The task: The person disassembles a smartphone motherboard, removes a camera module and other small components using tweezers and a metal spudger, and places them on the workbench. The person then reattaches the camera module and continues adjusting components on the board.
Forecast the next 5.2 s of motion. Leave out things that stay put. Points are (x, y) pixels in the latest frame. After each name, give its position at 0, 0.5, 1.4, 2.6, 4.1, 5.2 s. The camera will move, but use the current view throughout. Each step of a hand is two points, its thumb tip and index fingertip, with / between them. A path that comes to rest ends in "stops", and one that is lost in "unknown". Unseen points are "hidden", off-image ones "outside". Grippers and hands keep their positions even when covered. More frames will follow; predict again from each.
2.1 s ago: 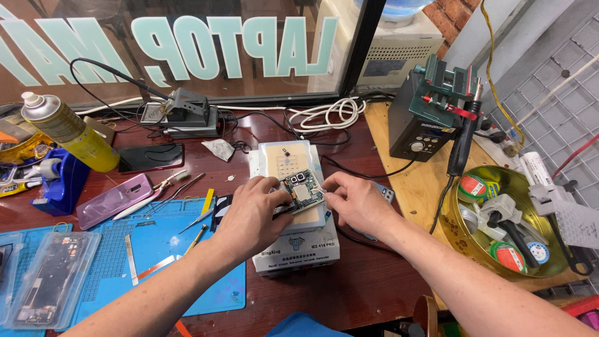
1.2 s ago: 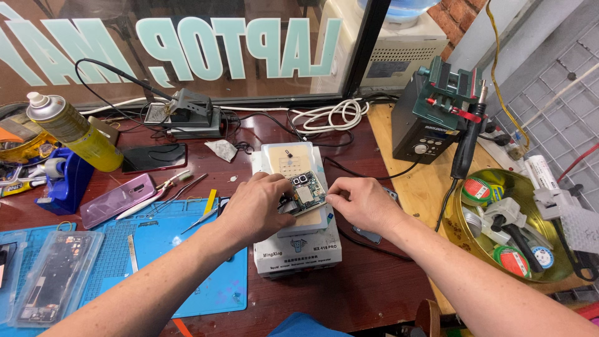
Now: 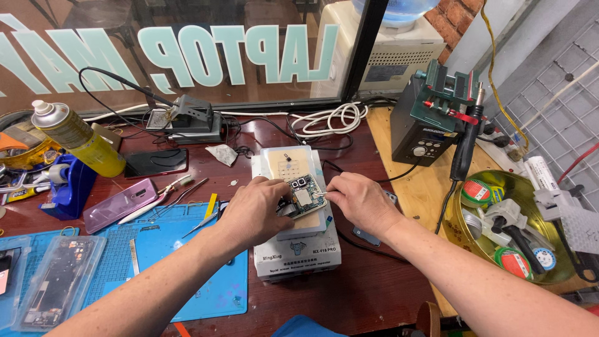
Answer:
metal tweezers: (323, 194) (323, 194) (324, 194) (325, 191) (273, 176) (300, 171)
left hand: (289, 224)/(288, 201) (289, 225)/(289, 202) (290, 226)/(288, 200) (290, 225)/(287, 202) (291, 226)/(277, 190) (290, 226)/(276, 190)
right hand: (328, 195)/(331, 192) (327, 195)/(332, 193) (328, 196)/(332, 193) (325, 194)/(329, 191) (292, 186)/(292, 181) (305, 178)/(306, 173)

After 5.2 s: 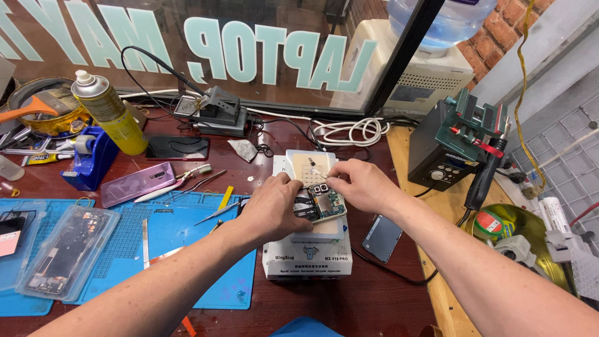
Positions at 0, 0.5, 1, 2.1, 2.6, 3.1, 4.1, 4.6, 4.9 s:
green smartphone motherboard: (325, 201) (325, 201) (325, 201) (330, 199) (329, 198) (334, 199) (319, 189) (315, 189) (318, 193)
metal tweezers: (325, 176) (331, 182) hidden (351, 200) (354, 197) (360, 193) (358, 185) (351, 189) (349, 189)
large square camera module: (317, 189) (317, 189) (317, 189) (317, 189) (322, 187) (324, 188) (315, 174) (311, 176) (318, 178)
small black camera module: (324, 187) (324, 187) (324, 187) (324, 187) (330, 185) (334, 188) (323, 169) (319, 173) (326, 176)
left hand: (310, 228)/(298, 191) (310, 229)/(300, 191) (310, 229)/(300, 191) (312, 224)/(303, 195) (311, 225)/(303, 193) (310, 226)/(303, 191) (319, 195)/(319, 194) stops
right hand: (329, 183)/(329, 178) (335, 185)/(328, 179) (331, 182)/(326, 181) (345, 214)/(345, 201) (345, 208)/(347, 200) (351, 208)/(350, 202) (339, 199)/(338, 184) (337, 200)/(335, 199) (335, 200)/(333, 197)

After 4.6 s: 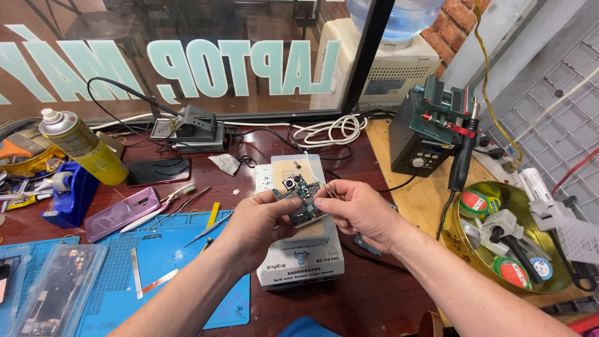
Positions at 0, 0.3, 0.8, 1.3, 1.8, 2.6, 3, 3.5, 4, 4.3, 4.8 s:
green smartphone motherboard: (297, 196) (301, 198) (305, 188) (303, 180) (303, 185) (283, 195) (289, 190) (306, 189) (294, 189) stops
metal tweezers: (331, 191) (330, 191) (347, 163) (327, 176) (333, 174) (340, 178) (339, 172) (336, 164) (322, 171) (317, 173) (313, 170)
large square camera module: (289, 183) (296, 185) (300, 174) (301, 173) (306, 175) (314, 200) stops
small black camera module: (298, 179) (305, 181) (307, 170) (307, 170) hidden hidden (287, 168) (301, 168) (301, 199) (298, 206) hidden
left hand: (297, 201)/(298, 203) (299, 200)/(301, 203) (296, 188)/(298, 188) (308, 194)/(301, 191) (310, 197)/(305, 194) (279, 199)/(276, 195) (282, 193)/(281, 187) (299, 193)/(295, 188) (294, 185)/(305, 170) (291, 186)/(307, 169) (297, 190)/(308, 171)
right hand: (319, 203)/(318, 203) (317, 204)/(315, 201) (325, 168)/(330, 163) (313, 182)/(316, 168) (309, 188)/(313, 164) (328, 192)/(328, 171) (327, 179)/(325, 167) (318, 169)/(317, 152) (298, 182)/(296, 168) (294, 183)/(291, 165) (293, 191)/(293, 168)

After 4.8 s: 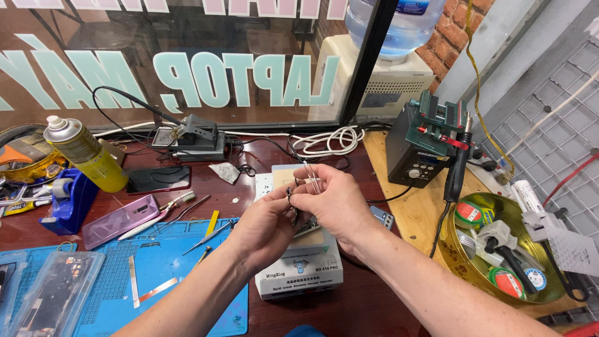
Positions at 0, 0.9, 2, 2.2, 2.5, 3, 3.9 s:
green smartphone motherboard: (291, 197) (297, 195) (282, 191) (281, 192) (274, 199) (277, 200) (298, 187)
metal tweezers: (313, 180) (319, 180) (325, 199) (327, 197) (331, 189) (322, 192) (334, 174)
left hand: (296, 198)/(307, 180) (295, 194)/(308, 182) (268, 195)/(264, 191) (268, 196)/(265, 194) (263, 202)/(262, 202) (266, 203)/(265, 203) (269, 187)/(275, 196)
right hand: (292, 200)/(293, 178) (299, 197)/(295, 175) (320, 214)/(314, 194) (322, 208)/(315, 188) (327, 198)/(323, 179) (318, 198)/(314, 187) (318, 175)/(314, 184)

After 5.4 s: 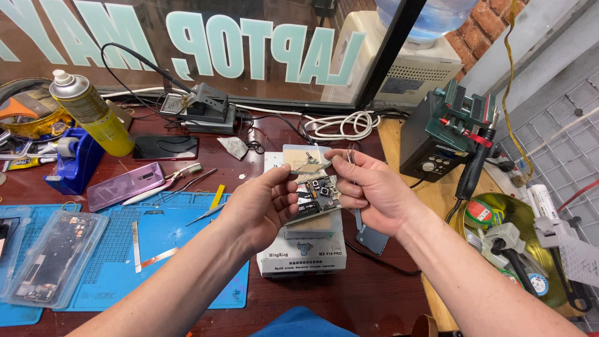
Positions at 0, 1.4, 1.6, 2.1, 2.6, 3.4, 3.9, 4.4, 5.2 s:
green smartphone motherboard: (312, 166) (316, 158) (316, 157) (310, 158) (314, 157) (309, 159) (283, 137) (302, 167) (314, 170)
metal tweezers: (354, 183) (357, 176) (357, 175) (346, 166) (349, 162) (346, 163) (377, 147) (372, 157) (348, 167)
left hand: (284, 166)/(290, 175) (291, 168)/(300, 178) (292, 166)/(301, 179) (291, 170)/(297, 169) (281, 166)/(297, 170) (289, 169)/(297, 175) (269, 150)/(269, 143) (293, 184)/(279, 159) (309, 192)/(295, 149)
right hand: (337, 158)/(329, 158) (347, 143)/(342, 153) (346, 141)/(341, 152) (335, 150)/(327, 166) (325, 169)/(328, 165) (325, 170)/(323, 167) (361, 147)/(358, 145) (361, 159)/(355, 157) (328, 177)/(319, 150)

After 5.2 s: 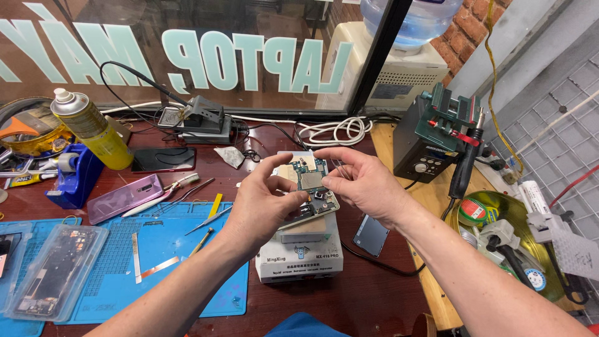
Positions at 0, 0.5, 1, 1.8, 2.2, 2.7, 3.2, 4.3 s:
green smartphone motherboard: (310, 176) (309, 180) (307, 183) (313, 170) (305, 171) (298, 173) (292, 164) (285, 182)
metal tweezers: (343, 172) (340, 173) (336, 175) (342, 167) (333, 178) (343, 176) (333, 169) (317, 169)
left hand: (305, 198)/(291, 156) (303, 194)/(295, 170) (290, 178)/(296, 176) (288, 185)/(296, 181) (274, 167)/(293, 178) (279, 178)/(279, 169) (254, 155)/(274, 168) (281, 189)/(283, 193)
right hand: (324, 183)/(314, 156) (321, 185)/(311, 161) (318, 190)/(309, 167) (326, 178)/(322, 156) (319, 179)/(323, 157) (321, 169)/(318, 160) (305, 166)/(305, 158) (305, 173)/(297, 182)

